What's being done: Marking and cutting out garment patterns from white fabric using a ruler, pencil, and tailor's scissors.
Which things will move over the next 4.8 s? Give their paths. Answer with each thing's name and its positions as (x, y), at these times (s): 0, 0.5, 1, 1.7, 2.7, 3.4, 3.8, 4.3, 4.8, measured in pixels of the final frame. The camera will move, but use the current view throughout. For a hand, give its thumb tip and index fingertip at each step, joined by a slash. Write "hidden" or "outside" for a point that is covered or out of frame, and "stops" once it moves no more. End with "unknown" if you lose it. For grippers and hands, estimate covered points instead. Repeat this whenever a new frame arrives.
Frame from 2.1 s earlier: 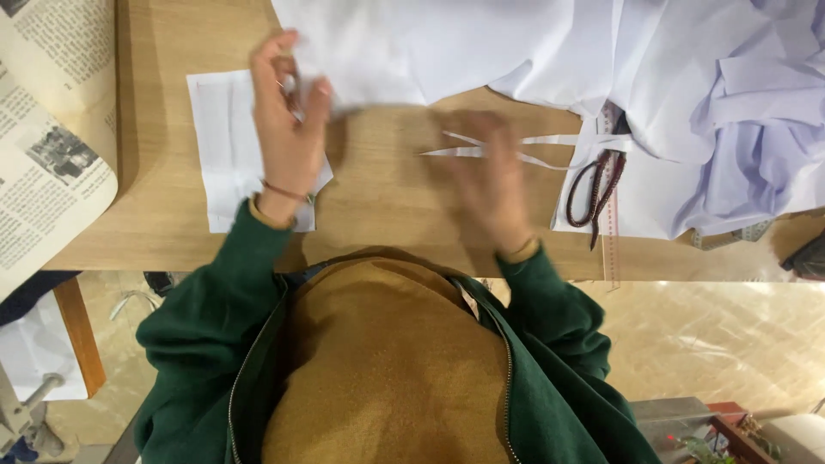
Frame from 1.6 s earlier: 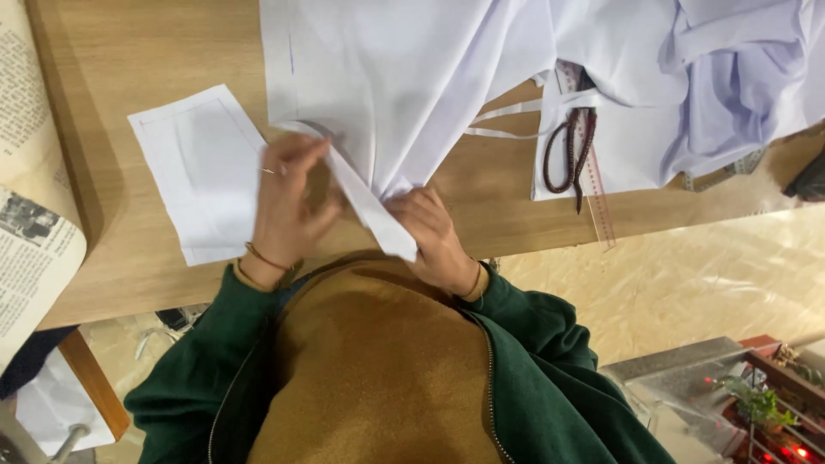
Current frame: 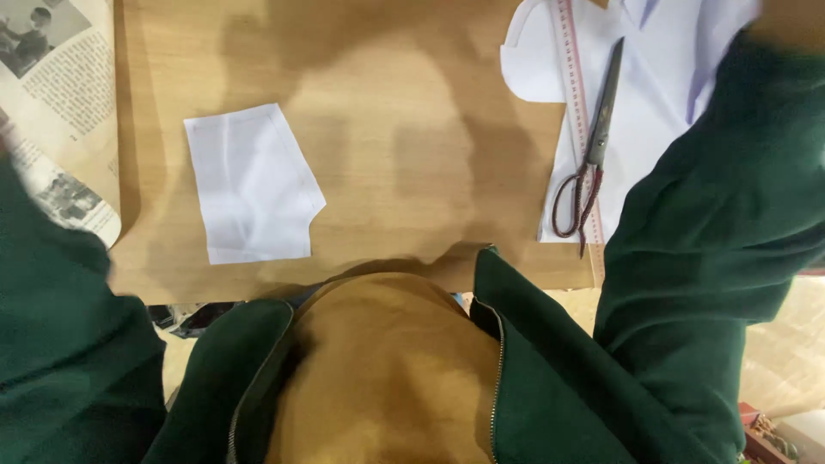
large white fabric sheet: hidden (315, 107) (343, 156) (355, 106) (396, 43) (342, 102) (328, 122) (324, 138) (323, 141)

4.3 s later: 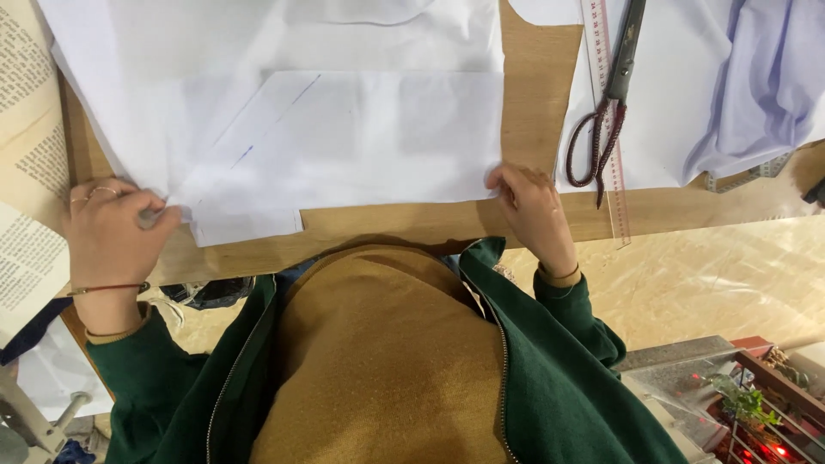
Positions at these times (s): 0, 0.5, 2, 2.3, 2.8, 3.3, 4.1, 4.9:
large white fabric sheet: (297, 90) (293, 93) (303, 82) (299, 77) (309, 82) (318, 93) (291, 104) (296, 86)
small white fabric pattern piece: (245, 219) (245, 219) (245, 219) (245, 219) (245, 219) (245, 219) (253, 229) (632, 40)
left hand: (176, 210)/(160, 211) (253, 102)/(238, 88) (289, 38)/(269, 21) (384, 139)/(370, 84) (388, 142)/(369, 85) (297, 80)/(275, 28) (292, 231)/(294, 225) (385, 222)/(389, 212)
right hand: (506, 189)/(492, 190) (509, 27)/outside (498, 35)/(505, 20) (472, 151)/(520, 127) (517, 170)/(516, 175) (478, 86)/(478, 70) (326, 241)/(291, 193) (493, 90)/(510, 44)

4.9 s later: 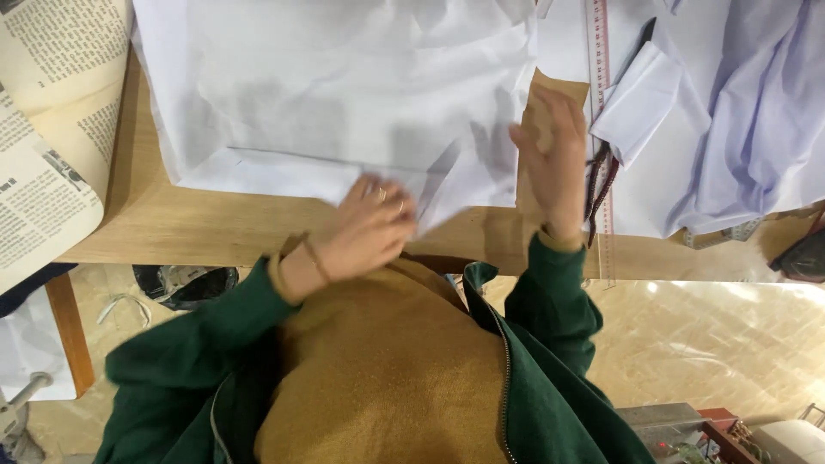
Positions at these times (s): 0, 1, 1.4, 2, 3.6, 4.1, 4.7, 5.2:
large white fabric sheet: (342, 97) (397, 85) (369, 87) (333, 88) (367, 97) (364, 102) (359, 103) (358, 105)
left hand: (401, 231)/(405, 222) (314, 122)/(298, 95) unknown
right hand: (515, 125)/(534, 88) (450, 100)/(448, 83) (358, 222)/(336, 196) (504, 90)/(510, 103) (486, 38)/(477, 2) (453, 179)/(449, 140) (425, 155)/(434, 139) (459, 241)/(457, 210)

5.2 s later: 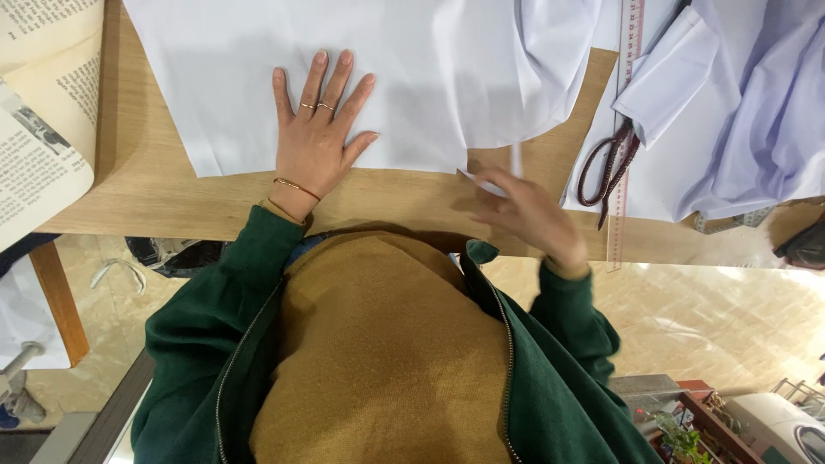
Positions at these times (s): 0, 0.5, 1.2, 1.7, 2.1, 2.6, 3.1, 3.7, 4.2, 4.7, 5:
small white fabric pattern piece: (668, 77) (668, 77) (682, 74) (635, 83) (276, 128) (261, 124) (258, 126) (260, 126) stops
left hand: (384, 129)/(373, 74) (357, 115)/(338, 42) (218, 127)/(161, 75) (186, 136)/(148, 86) (173, 170)/(147, 125) (269, 150)/(249, 140) (269, 145)/(252, 145) (273, 144)/(250, 138) (284, 177)/(260, 159) (286, 177)/(265, 159) (285, 168)/(273, 168)
right hand: (471, 220)/(470, 186) (496, 115)/(508, 69) (618, 114)/(639, 79) (668, 98)/(663, 147) (388, 74)/(387, 56) (334, 161)/(328, 152) (303, 167)/(305, 154) (307, 170)/(306, 158) stops

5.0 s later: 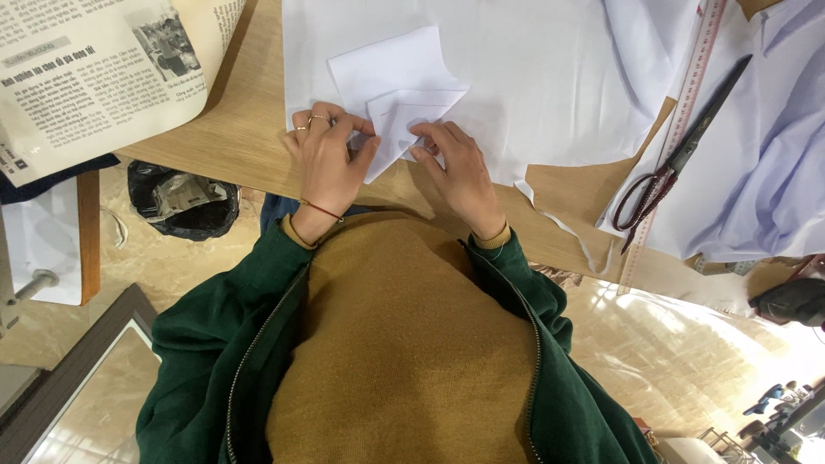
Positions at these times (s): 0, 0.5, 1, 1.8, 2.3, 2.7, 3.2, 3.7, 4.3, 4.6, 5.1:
small white fabric pattern piece: (397, 97) (398, 97) (396, 95) (397, 96) (404, 95) (453, 80) (449, 83) stops
left hand: (377, 140)/(367, 137) (369, 132)/(367, 132) (374, 138)/(368, 134) (375, 142)/(377, 149) (410, 145)/(405, 143) (298, 53)/(296, 55) (303, 53)/(288, 41) (296, 45)/(281, 28) (264, 28)/(267, 22) (301, 56)/(269, 33) (299, 50)/(266, 31)
right hand: (409, 148)/(410, 131) (410, 148)/(411, 130) (408, 148)/(409, 131) (397, 153)/(395, 140) (443, 142)/(438, 136) (605, 126)/(597, 123) (597, 113)/(594, 120) (584, 115)/(589, 134) (584, 121)/(587, 127) stops

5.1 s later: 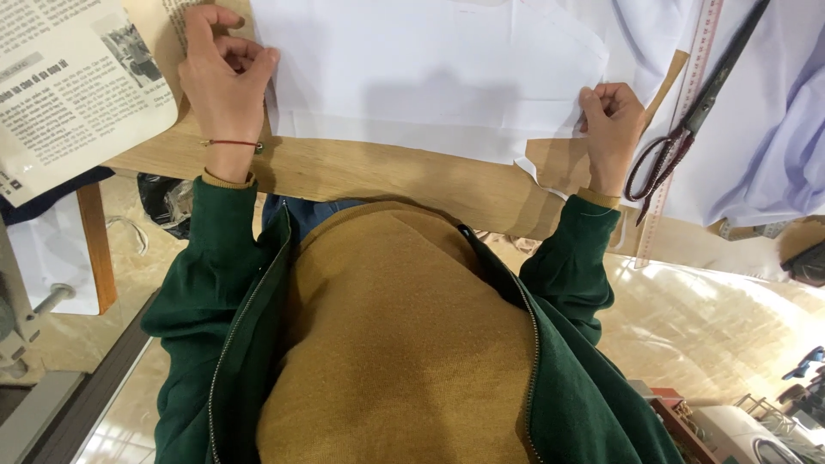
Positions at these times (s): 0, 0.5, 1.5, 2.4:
small white fabric pattern piece: (432, 64) (433, 65) (435, 65) (441, 88)
left hand: (274, 44)/(236, 28) (276, 51)/(241, 24) (280, 53)/(246, 28) (398, 129)/(396, 87)
right hand: (588, 90)/(589, 99) (591, 93)/(593, 102) (593, 65)/(604, 42) (649, 190)/(671, 162)

